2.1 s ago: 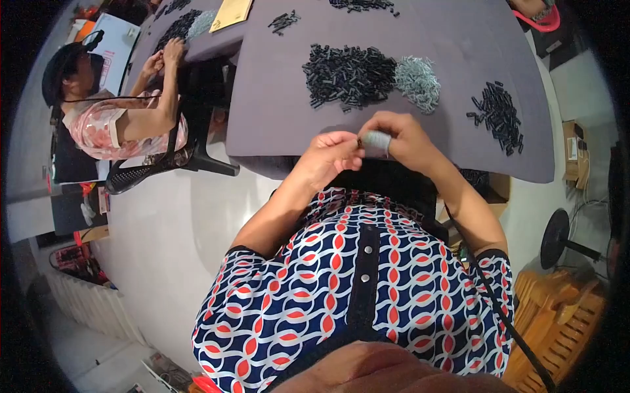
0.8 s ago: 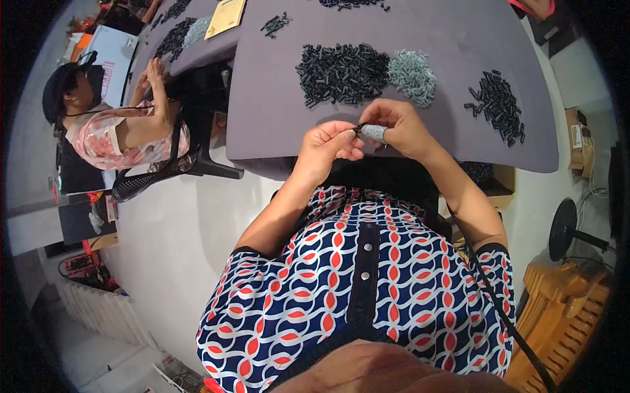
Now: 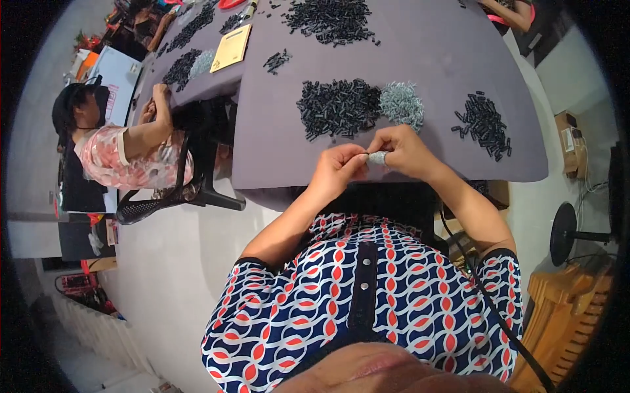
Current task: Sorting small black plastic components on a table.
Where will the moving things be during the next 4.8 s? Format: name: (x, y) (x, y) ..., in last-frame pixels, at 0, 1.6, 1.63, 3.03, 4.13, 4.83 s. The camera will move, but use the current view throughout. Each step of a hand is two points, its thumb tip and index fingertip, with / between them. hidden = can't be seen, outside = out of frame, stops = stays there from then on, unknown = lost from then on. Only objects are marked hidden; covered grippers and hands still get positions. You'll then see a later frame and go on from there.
left hand: (363, 155)/(367, 154) (355, 160)/(362, 162) (355, 160)/(361, 161) (357, 165)/(362, 164) (321, 140)/(320, 132) (332, 153)/(331, 146)
right hand: (373, 157)/(374, 155) (376, 161)/(373, 154) (378, 158)/(374, 152) (364, 177)/(371, 164) (439, 134)/(445, 116) (400, 147)/(393, 134)

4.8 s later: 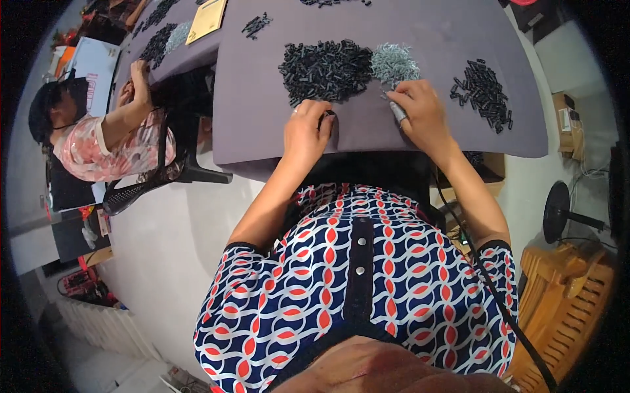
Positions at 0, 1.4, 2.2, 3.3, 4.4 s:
small black plastic clip piece: (328, 113) (355, 155) (337, 120) (353, 122) (360, 122)
left hand: (328, 116)/(326, 109) (354, 154)/(361, 153) (330, 120)/(335, 120) (346, 123)/(352, 121) (354, 124)/(360, 123)
right hand: (403, 110)/(394, 96) (357, 154)/(362, 145) (376, 105)/(366, 94) (364, 125)/(361, 117) (375, 118)/(369, 107)

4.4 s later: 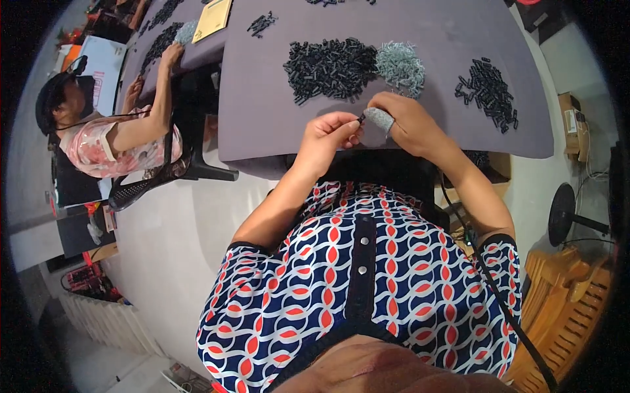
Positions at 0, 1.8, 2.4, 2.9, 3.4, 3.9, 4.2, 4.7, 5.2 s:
small black plastic clip piece: (359, 121) (372, 131) (377, 141) hidden hidden hidden hidden hidden hidden
small black plastic clip piece: (362, 117) (376, 132) (379, 141) hidden hidden hidden hidden hidden hidden
small black plastic clip piece: hidden hidden hidden hidden hidden (317, 107) (333, 111) (323, 116) (322, 120)
left hand: (353, 123)/(359, 122) (368, 129)/(378, 137) (373, 137)/(379, 142) (350, 95)/(352, 87) (334, 107)/(330, 103) (315, 110)/(312, 108) (332, 115)/(333, 106) (322, 119)/(322, 113) (322, 123)/(323, 117)
right hand: (373, 118)/(368, 106) (370, 146)/(379, 131) (376, 148)/(379, 136) (454, 96)/(467, 70) (407, 106)/(396, 90) (453, 107)/(445, 86) (471, 118)/(467, 106) (388, 102)/(384, 92) (384, 104)/(373, 97)

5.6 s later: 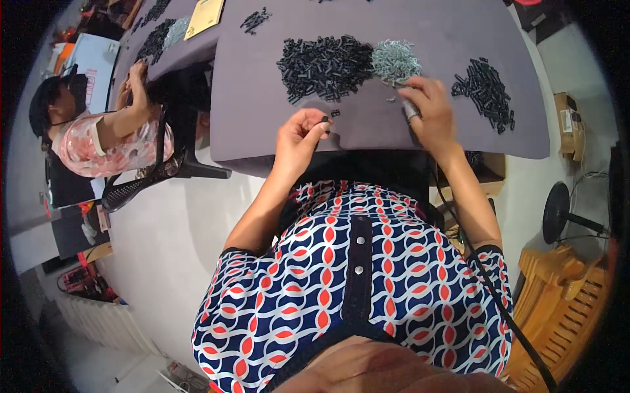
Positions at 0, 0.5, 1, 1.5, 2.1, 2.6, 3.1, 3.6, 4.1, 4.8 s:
small black plastic clip piece: (325, 120) (330, 123) (329, 125) (334, 126) (338, 127) (345, 132) (348, 134) (343, 124) (344, 131) (336, 140)
left hand: (324, 124)/(326, 118) (331, 127)/(332, 122) (330, 129)/(331, 124) (335, 131)/(336, 127) (336, 130)/(340, 125) (342, 136)/(344, 130) (345, 139)/(347, 132) (337, 123)/(342, 117) (334, 123)/(339, 124) (329, 140)/(335, 134)
right hand: (416, 109)/(405, 90) (408, 123)/(397, 104) (404, 117)/(388, 97) (402, 111)/(391, 96) (395, 112)/(392, 98) (358, 132)/(353, 120) (359, 132)/(353, 120) (357, 130)/(353, 116) (353, 134)/(350, 120) (350, 141)/(343, 134)

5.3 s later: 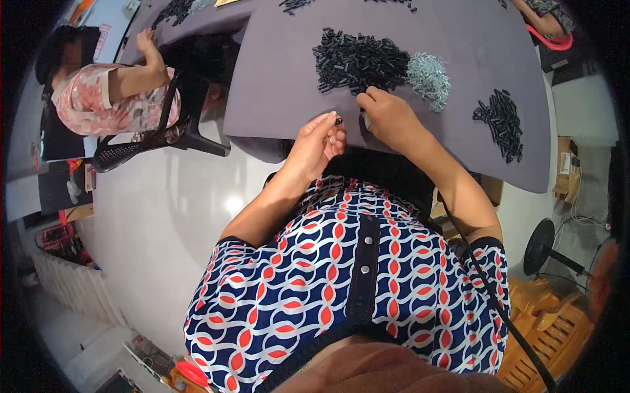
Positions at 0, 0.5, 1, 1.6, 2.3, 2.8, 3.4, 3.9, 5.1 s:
small black plastic clip piece: (339, 120) (363, 119) (366, 122) (373, 123) (378, 124) (383, 137) (386, 130) (388, 137) hidden
small black plastic clip piece: (364, 114) (368, 119) (368, 122) (376, 123) (382, 122) (385, 124) (389, 127) (390, 135) hidden
left hand: (331, 113)/(338, 122) (356, 107)/(362, 123) (362, 114)/(369, 127) (370, 117)/(375, 128) (369, 122)/(376, 124) (379, 138)/(386, 141) (379, 132)/(384, 132) (382, 137)/(391, 143) (367, 93)/(373, 81)
right hand: (372, 115)/(366, 107) (373, 126)/(372, 116) (375, 127)/(374, 120) (383, 131)/(379, 125) (400, 121)/(393, 106) (394, 138)/(395, 134) (389, 143)/(394, 123) (382, 147)/(392, 134) (422, 122)/(424, 100)

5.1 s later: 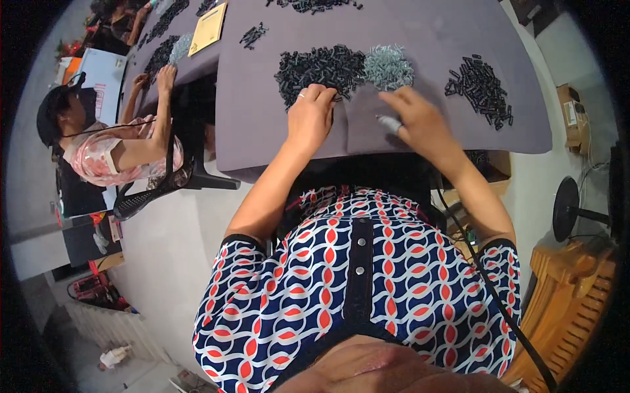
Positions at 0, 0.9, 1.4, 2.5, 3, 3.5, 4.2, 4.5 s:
heap of black plastic pieces: (319, 74) (316, 75) (315, 78) (323, 83) stops
left hand: (333, 103)/(335, 91) (339, 95)/(341, 79) (367, 61)/(368, 46) (287, 91)/(274, 79) (311, 111)/(299, 91) (323, 131)/(315, 108) (327, 130)/(328, 124) (325, 129)/(325, 122)
right hand: (392, 116)/(387, 94) (385, 115)/(378, 108) (387, 121)/(378, 107) (391, 120)/(381, 106) (388, 118)/(378, 102) (362, 111)/(342, 99) (413, 120)/(401, 102) (417, 125)/(405, 108)

